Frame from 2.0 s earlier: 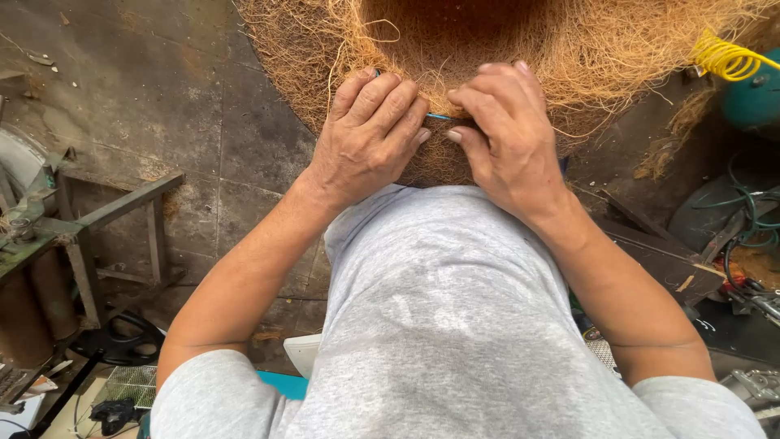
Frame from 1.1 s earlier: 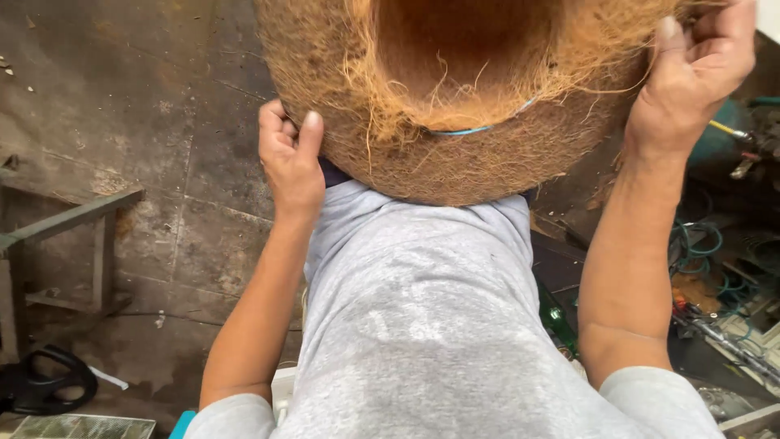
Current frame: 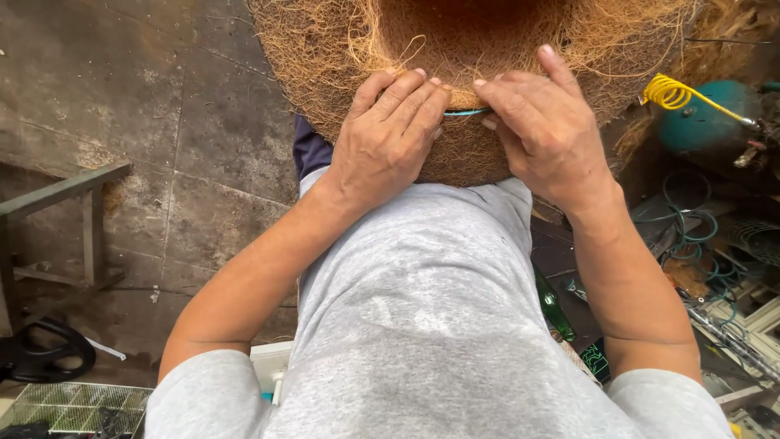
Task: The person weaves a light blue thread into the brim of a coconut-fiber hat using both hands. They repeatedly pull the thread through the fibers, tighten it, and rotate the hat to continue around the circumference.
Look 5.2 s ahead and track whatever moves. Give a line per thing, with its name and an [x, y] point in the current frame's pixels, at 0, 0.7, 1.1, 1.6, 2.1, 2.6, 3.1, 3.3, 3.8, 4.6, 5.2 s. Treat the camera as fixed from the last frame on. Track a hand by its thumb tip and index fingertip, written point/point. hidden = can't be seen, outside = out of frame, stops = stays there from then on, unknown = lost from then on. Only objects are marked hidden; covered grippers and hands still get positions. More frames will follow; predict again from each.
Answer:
coconut-fiber hat: [466, 55] [469, 50] [466, 44] [463, 38] [461, 40] [463, 41] [464, 42] [459, 45] [462, 43] [471, 24] [471, 27]
left hand: [436, 111]/[448, 91] [453, 117]/[445, 100] [453, 91]/[462, 86] [458, 104]/[460, 92] [445, 96]/[453, 93] [442, 99]/[448, 103] [440, 99]/[446, 110] [441, 99]/[445, 109] [445, 101]/[454, 90] [431, 125]/[454, 103] [455, 105]/[461, 91]
right hand: [494, 105]/[481, 87] [513, 93]/[508, 67] [522, 76]/[520, 76] [526, 122]/[526, 96] [512, 110]/[508, 77] [505, 109]/[509, 79] [493, 120]/[496, 94] [476, 118]/[475, 91] [476, 119]/[478, 90] [481, 113]/[482, 85] [487, 111]/[484, 86]

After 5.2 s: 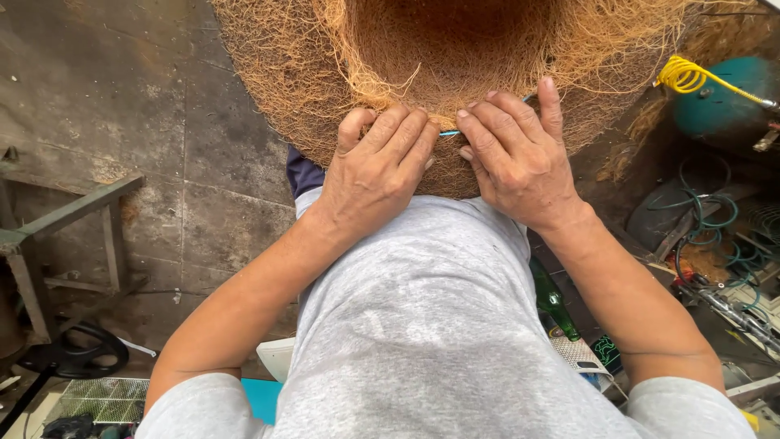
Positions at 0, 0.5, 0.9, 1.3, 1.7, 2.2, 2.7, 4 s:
left hand: [428, 141]/[434, 125] [423, 131]/[432, 125] [425, 138]/[425, 127] [422, 140]/[417, 137] [418, 130]/[418, 123] [417, 128]/[421, 123] [417, 124]/[424, 122] [415, 127]/[417, 118]
right hand: [464, 140]/[461, 114] [457, 145]/[461, 116] [448, 118]/[451, 125] [479, 77]/[483, 85] [505, 83]/[479, 75] [462, 133]/[446, 117] [455, 137]/[439, 121] [430, 151]/[428, 112]

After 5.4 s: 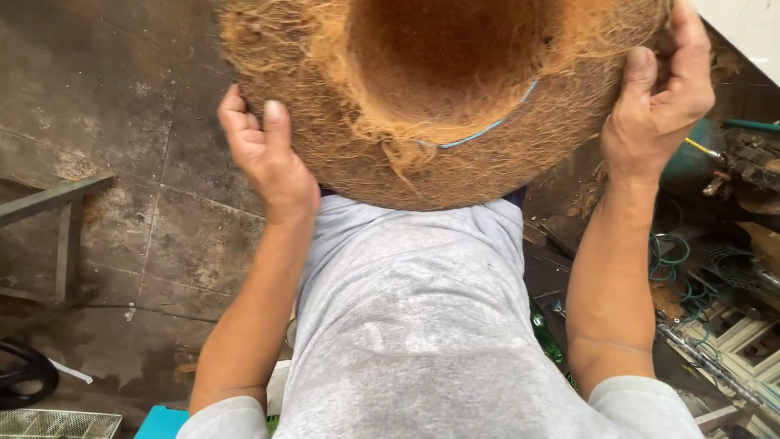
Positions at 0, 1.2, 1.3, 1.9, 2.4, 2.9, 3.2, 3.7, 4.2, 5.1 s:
coconut-fiber hat: [445, 71] [474, 85] [475, 82] [471, 86] [475, 89] [468, 87] [473, 81] [475, 64] [472, 61] [478, 58]
left hand: [271, 105]/[240, 88] [442, 164]/[452, 161] [443, 179]/[443, 171] [306, 187]/[291, 181] [432, 176]/[460, 155] [452, 163]/[456, 120] [447, 139]/[453, 125] [448, 126]/[470, 110] [447, 133]/[453, 113] [420, 143]/[442, 129]
right hand: [641, 47]/outside [450, 141]/[462, 142] [451, 139]/[462, 140] [476, 141]/[471, 120] [471, 153]/[478, 138] [469, 149]/[475, 136] [474, 145]/[467, 128] [474, 137]/[472, 126] [468, 146]/[461, 119] [469, 143]/[462, 121]

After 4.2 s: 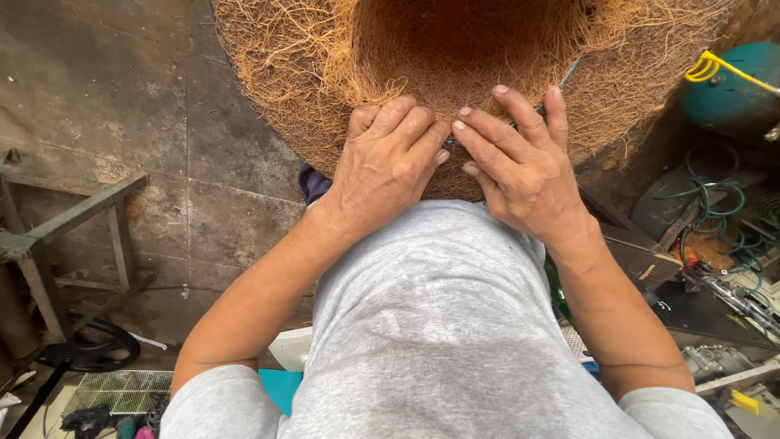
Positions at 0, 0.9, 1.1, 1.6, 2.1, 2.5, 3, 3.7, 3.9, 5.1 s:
coconut-fiber hat: [463, 63] [468, 63] [467, 63] [467, 63] [471, 58] [467, 51] [466, 40] [464, 52] [468, 46] [472, 87]
left hand: [442, 146]/[445, 126] [410, 166]/[434, 148] [415, 166]/[437, 147] [437, 146]/[443, 127] [435, 138]/[438, 127] [422, 138]/[432, 132] [419, 134]/[428, 123] [412, 138]/[421, 134] [414, 138]/[429, 129] [354, 223]/[328, 178]
right hand: [467, 153]/[456, 128] [466, 155]/[458, 130] [467, 157]/[459, 131] [467, 157]/[459, 131] [473, 154]/[460, 131] [511, 139]/[502, 119] [450, 151]/[439, 124] [463, 155]/[499, 109] [478, 157]/[500, 98] outside

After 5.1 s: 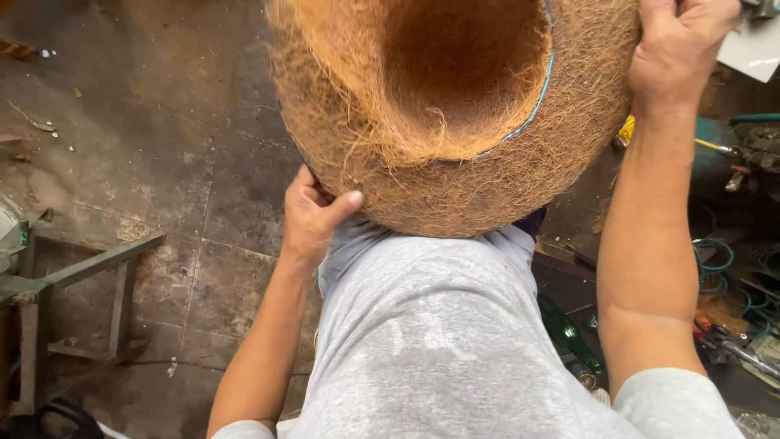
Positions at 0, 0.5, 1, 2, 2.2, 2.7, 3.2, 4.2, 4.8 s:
left hand: [362, 196]/[341, 163] [380, 208]/[345, 213] [377, 216]/[351, 232] [452, 135]/[448, 122] [446, 126]/[447, 125] [464, 160]/[467, 158] [460, 158]/[468, 140] [461, 156]/[462, 138] [447, 133]/[451, 142]
right hand: outside/[686, 30] outside/[633, 17] [596, 21]/outside [494, 129]/[490, 122] [490, 140]/[480, 137] [487, 142]/[479, 132] [500, 150]/[492, 152] [502, 151]/[478, 142] [477, 147]/[474, 138]

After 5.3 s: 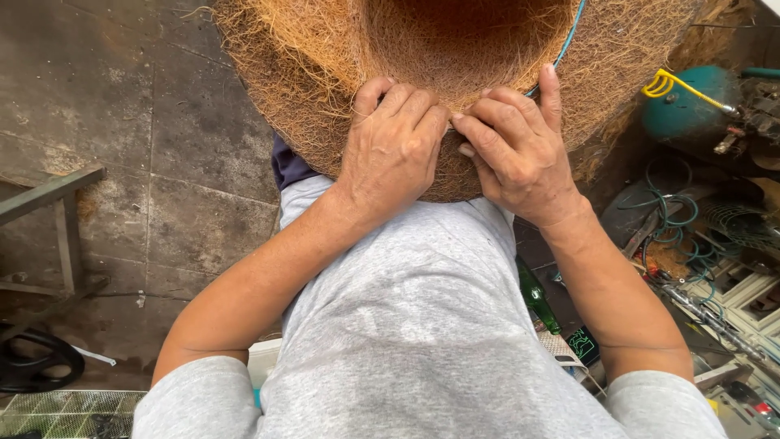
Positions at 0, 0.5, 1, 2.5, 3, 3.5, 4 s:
left hand: [442, 114]/[439, 124] [439, 114]/[434, 124] [439, 110]/[438, 116] [419, 124]/[423, 116] [420, 111]/[419, 113] [413, 111]/[423, 104] [403, 169]/[407, 164]
right hand: [464, 137]/[461, 117] [460, 139]/[460, 116] [461, 141]/[460, 118] [450, 157]/[447, 123] [426, 122]/[436, 123] [437, 110]/[438, 112] [464, 115]/[457, 102]

